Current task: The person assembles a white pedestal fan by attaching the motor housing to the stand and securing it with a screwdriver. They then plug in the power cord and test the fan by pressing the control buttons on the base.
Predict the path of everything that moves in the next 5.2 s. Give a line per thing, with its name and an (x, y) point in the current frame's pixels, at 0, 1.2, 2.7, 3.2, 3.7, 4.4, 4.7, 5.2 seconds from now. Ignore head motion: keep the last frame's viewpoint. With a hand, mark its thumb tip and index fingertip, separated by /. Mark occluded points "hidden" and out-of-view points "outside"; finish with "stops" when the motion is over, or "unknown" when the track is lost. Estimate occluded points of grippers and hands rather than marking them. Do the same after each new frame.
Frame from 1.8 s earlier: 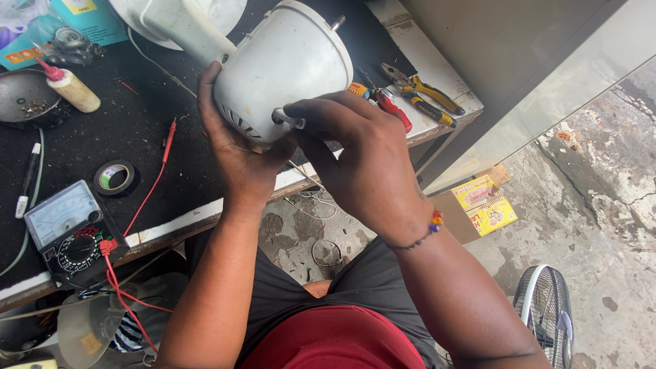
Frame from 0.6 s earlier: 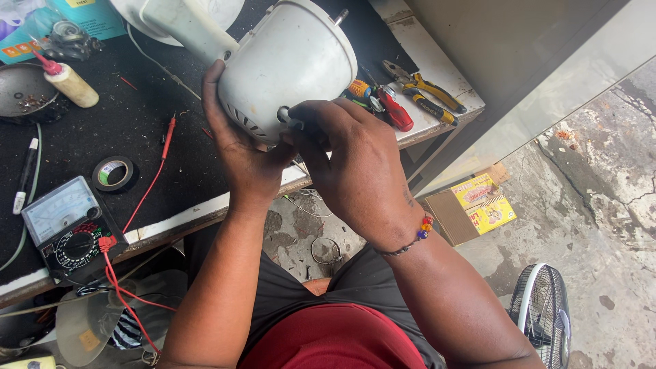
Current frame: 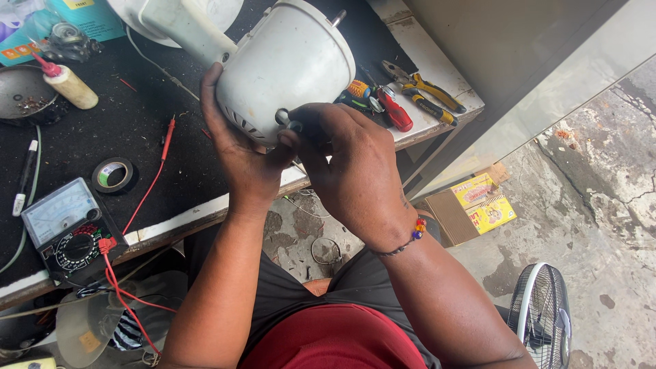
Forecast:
white pedestal fan: (218, 49) (254, 79) (263, 86) (257, 86) (259, 89) (273, 93) stops
yellow-handled screwdriver: (358, 88) (358, 88) (358, 88) (358, 88) (354, 59) (373, 185) (369, 187) (361, 178)
small grey oscillation knob: (290, 123) (324, 155) (326, 166) stops
left hand: (288, 135)/(215, 73) (327, 158)/(277, 108) (320, 163)/(330, 157) (320, 164)/(324, 160) (320, 165)/(326, 162) stops
right hand: (287, 136)/(298, 122) (323, 159)/(328, 143) (323, 173)/(339, 167) (362, 94)/(366, 83) (386, 82)/(389, 84) (378, 217)/(376, 211) (375, 219)/(374, 210) (363, 214)/(365, 198)

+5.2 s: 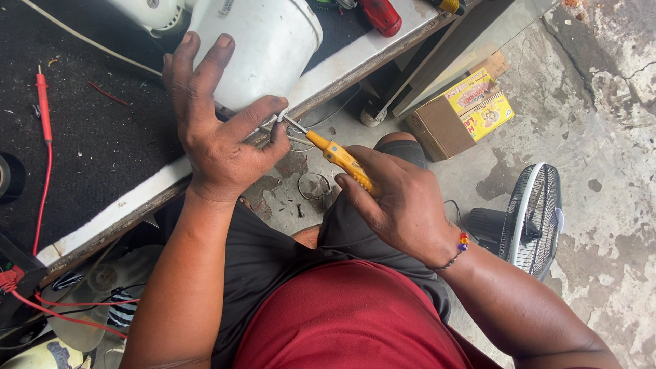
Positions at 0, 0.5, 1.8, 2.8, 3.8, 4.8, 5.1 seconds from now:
white pedestal fan: (156, 8) (156, 19) (155, 24) (141, 12) (133, 3) outside outside
yellow-handled screwdriver: (330, 150) (326, 152) (314, 140) (316, 137) (318, 132) stops
right hand: (345, 182)/(344, 155) (339, 177)/(360, 160) (331, 156)/(332, 151) (336, 146)/(328, 156) (330, 146)/(342, 138) (332, 146)/(338, 130) (333, 132)/(326, 149)

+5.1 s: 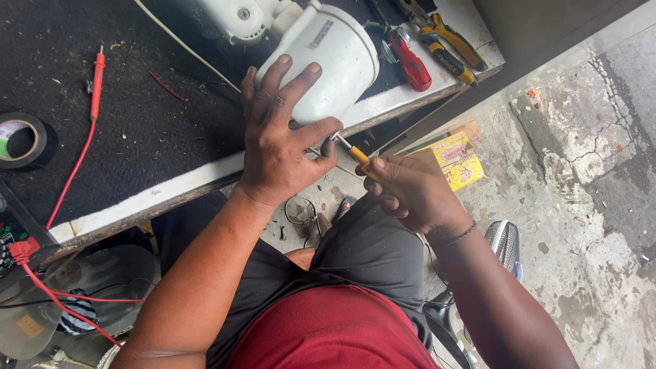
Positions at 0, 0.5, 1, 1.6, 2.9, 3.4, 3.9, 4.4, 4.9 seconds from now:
white pedestal fan: (241, 14) (226, 1) outside outside outside outside outside outside outside
yellow-handled screwdriver: (361, 157) (442, 114) outside outside stops
left hand: (325, 131)/(336, 130) (337, 127)/(345, 108) (319, 136)/(317, 76) outside unknown
right hand: (374, 159)/(360, 173) (440, 130)/(434, 128) outside (346, 94)/(371, 37) outside outside outside outside (312, 72)/(270, 53)

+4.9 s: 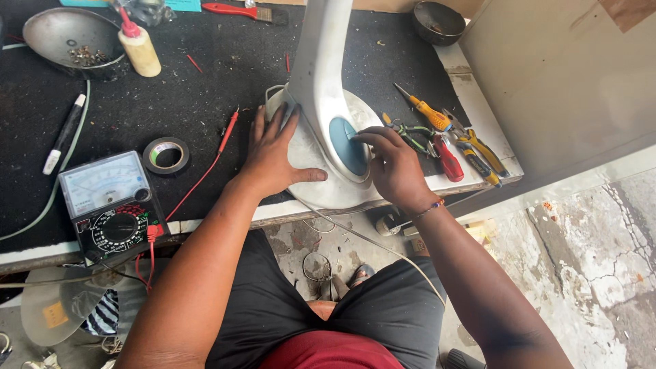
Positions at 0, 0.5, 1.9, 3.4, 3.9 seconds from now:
white pedestal fan: (322, 36) (329, 18) (323, 42) stops
off-white power cord: (379, 246) (379, 246) (379, 246) (337, 180) (353, 134)
left hand: (328, 181)/(299, 114) (328, 181)/(299, 116) (328, 179)/(300, 115) (184, 112)/(205, 106) (397, 241)/(439, 210)
right hand: (380, 156)/(355, 139) (383, 168)/(359, 142) (389, 190)/(372, 148) (440, 297)/(444, 310) (457, 324)/(441, 316)

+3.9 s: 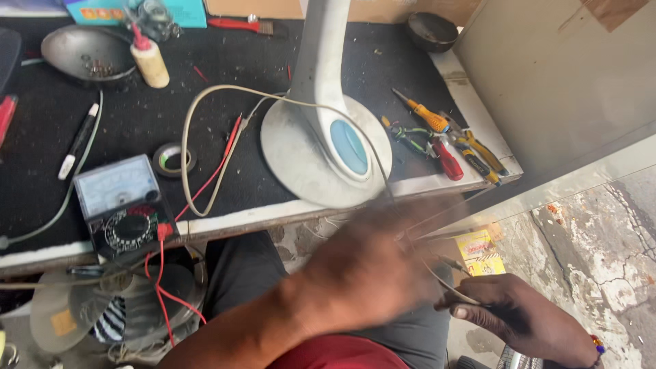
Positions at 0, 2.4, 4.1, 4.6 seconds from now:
off-white power cord: (354, 128) (175, 310) (328, 245) (328, 245)
left hand: (398, 226)/(438, 196) outside unknown
right hand: (459, 313)/(444, 307) (354, 168)/(368, 146) (349, 174)/(367, 148) (344, 174)/(357, 148)

